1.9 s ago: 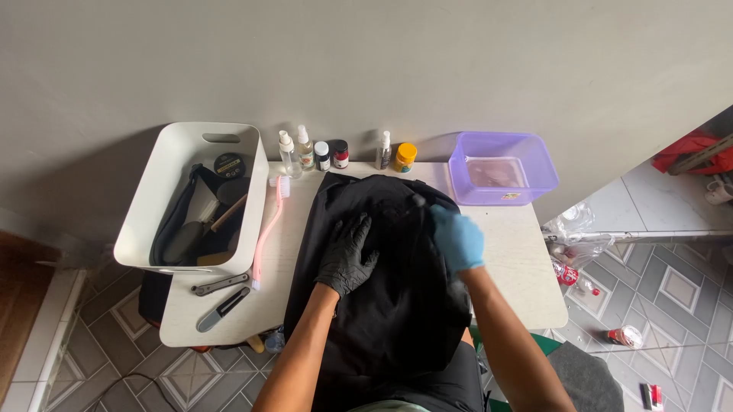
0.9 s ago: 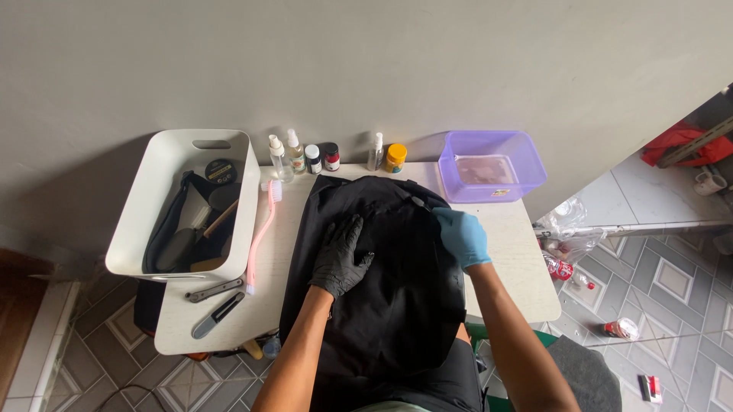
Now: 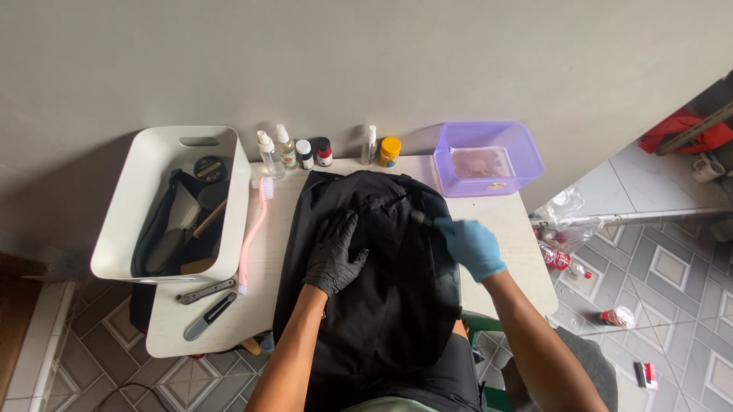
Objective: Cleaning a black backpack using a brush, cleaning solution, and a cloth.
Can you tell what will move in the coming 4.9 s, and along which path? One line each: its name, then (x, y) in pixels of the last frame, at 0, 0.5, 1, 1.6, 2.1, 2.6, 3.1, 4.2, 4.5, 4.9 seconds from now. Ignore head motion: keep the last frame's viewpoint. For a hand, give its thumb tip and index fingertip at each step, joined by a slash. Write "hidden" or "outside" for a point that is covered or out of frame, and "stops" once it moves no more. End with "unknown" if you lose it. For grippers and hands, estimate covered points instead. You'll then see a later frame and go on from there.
small dark-handled toothbrush: (429, 221) (426, 227) (432, 212) (392, 217) (388, 215) (378, 219) (402, 236) (411, 303) (427, 240) (431, 234)
left hand: (366, 254)/(356, 215) (365, 254)/(358, 217) (365, 254)/(360, 217) (321, 257)/(319, 227) stops
right hand: (443, 229)/(438, 223) (441, 232)/(434, 226) (445, 221)/(437, 214) (404, 228)/(393, 220) (400, 226)/(392, 217) (390, 229)/(383, 224) (410, 243)/(407, 238) (426, 294)/(419, 290) (440, 242)/(440, 237) (443, 241)/(443, 234)

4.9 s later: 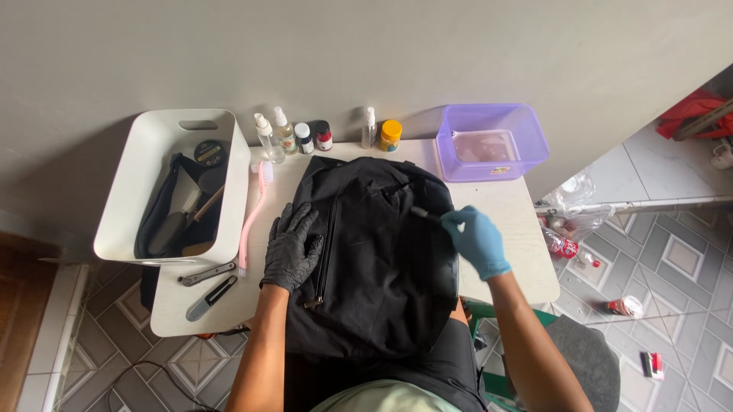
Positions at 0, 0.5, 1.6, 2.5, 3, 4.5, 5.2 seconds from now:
black backpack: (370, 256) (370, 256) (370, 256) (370, 256) (372, 262) (396, 250) (397, 259)
small dark-handled toothbrush: (431, 217) (436, 208) (392, 209) (450, 243) (434, 339) (416, 252) (501, 252)
left hand: (319, 242)/(319, 210) (319, 240)/(318, 208) (321, 240)/(318, 207) (319, 242)/(318, 212) (308, 240)/(313, 212) (321, 301)/(329, 286) (315, 233)/(304, 205)
right hand: (443, 224)/(442, 218) (450, 213)/(450, 208) (403, 225)/(398, 218) (451, 260)/(450, 256) (415, 365)/(431, 375) (428, 280)/(428, 253) (495, 274)/(508, 261)

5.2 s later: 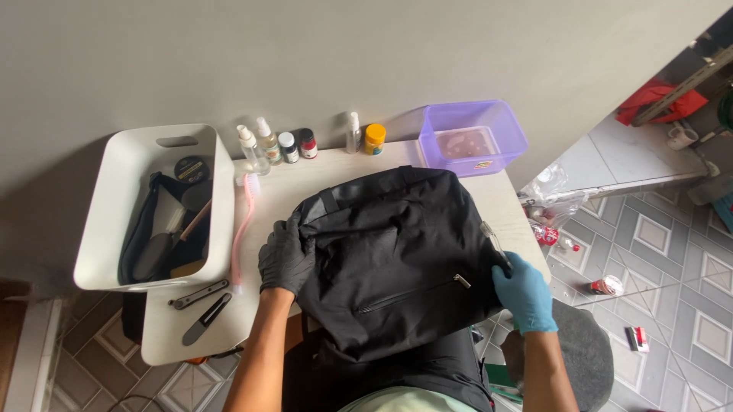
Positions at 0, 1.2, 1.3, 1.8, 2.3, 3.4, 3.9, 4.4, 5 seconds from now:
small dark-handled toothbrush: (495, 245) (444, 191) (394, 217) (362, 230) (412, 234) (442, 196) (459, 202) (427, 198) (400, 225)
left hand: (311, 243)/(297, 215) (335, 234)/(329, 205) (352, 234)/(336, 201) (355, 249)/(332, 197) (371, 253)/(333, 191) (369, 253)/(335, 195) (369, 251)/(334, 191) (369, 241)/(331, 188) (371, 248)/(330, 190)
right hand: (492, 267)/(502, 253) (445, 195)/(438, 185) (411, 233)/(404, 222) (375, 238)/(372, 234) (425, 243)/(416, 241) (453, 213)/(449, 202) (466, 221)/(461, 207) (436, 217)/(427, 203) (414, 244)/(399, 229)

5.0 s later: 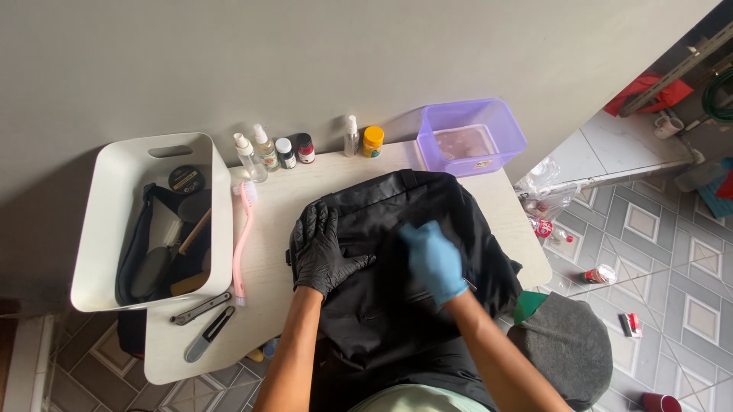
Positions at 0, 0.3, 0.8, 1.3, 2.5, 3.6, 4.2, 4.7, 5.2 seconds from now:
small dark-handled toothbrush: (401, 229) (460, 208) (457, 215) (453, 225) (393, 251) (436, 223) (462, 226) (432, 226) (417, 226)
left hand: (373, 254)/(329, 196) (370, 261)/(332, 200) (373, 257)/(332, 200) (371, 259)/(333, 203) (370, 259)/(326, 201) (366, 265)/(332, 206) (365, 262)/(333, 206) (368, 261)/(328, 204) (362, 267)/(332, 209)
right hand: (416, 248)/(400, 233) (474, 229)/(464, 212) (471, 233)/(462, 223) (463, 236)/(454, 231) (408, 259)/(399, 253) (453, 235)/(440, 233) (475, 247)/(462, 237) (447, 247)/(433, 236) (429, 240)/(418, 233)

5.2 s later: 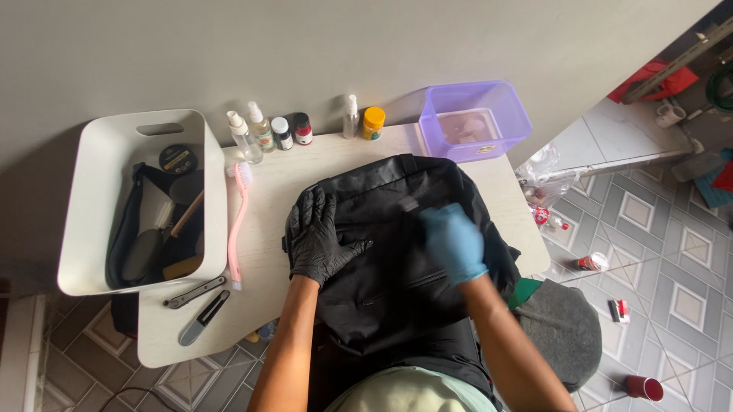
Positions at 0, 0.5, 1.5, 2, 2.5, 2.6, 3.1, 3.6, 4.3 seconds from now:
small dark-handled toothbrush: (418, 211) (427, 198) (411, 237) (388, 256) (378, 260) (386, 253) (400, 249) (414, 228) (441, 211)
right hand: (430, 226)/(419, 217) (440, 212)/(431, 208) (424, 247)/(413, 247) (411, 276)/(394, 265) (403, 283)/(384, 262) (408, 265)/(390, 253) (427, 260)/(408, 246) (432, 231)/(419, 222) (456, 228)/(440, 212)

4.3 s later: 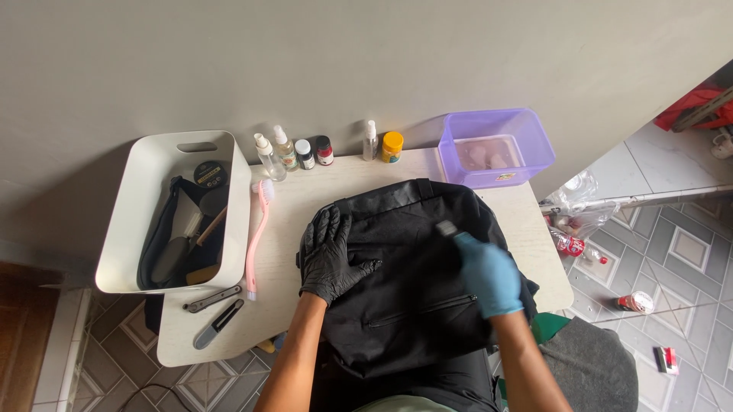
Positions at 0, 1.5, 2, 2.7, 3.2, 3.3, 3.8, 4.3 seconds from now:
small dark-handled toothbrush: (455, 236) (427, 239) (433, 245) (424, 256) (439, 241) (469, 225) (472, 224) (468, 230)
right hand: (469, 255)/(454, 237) (438, 253)/(430, 244) (446, 264)/(434, 249) (444, 268)/(433, 256) (456, 256)/(448, 247) (484, 240)/(477, 230) (482, 242)/(478, 230) (464, 243)/(465, 231)

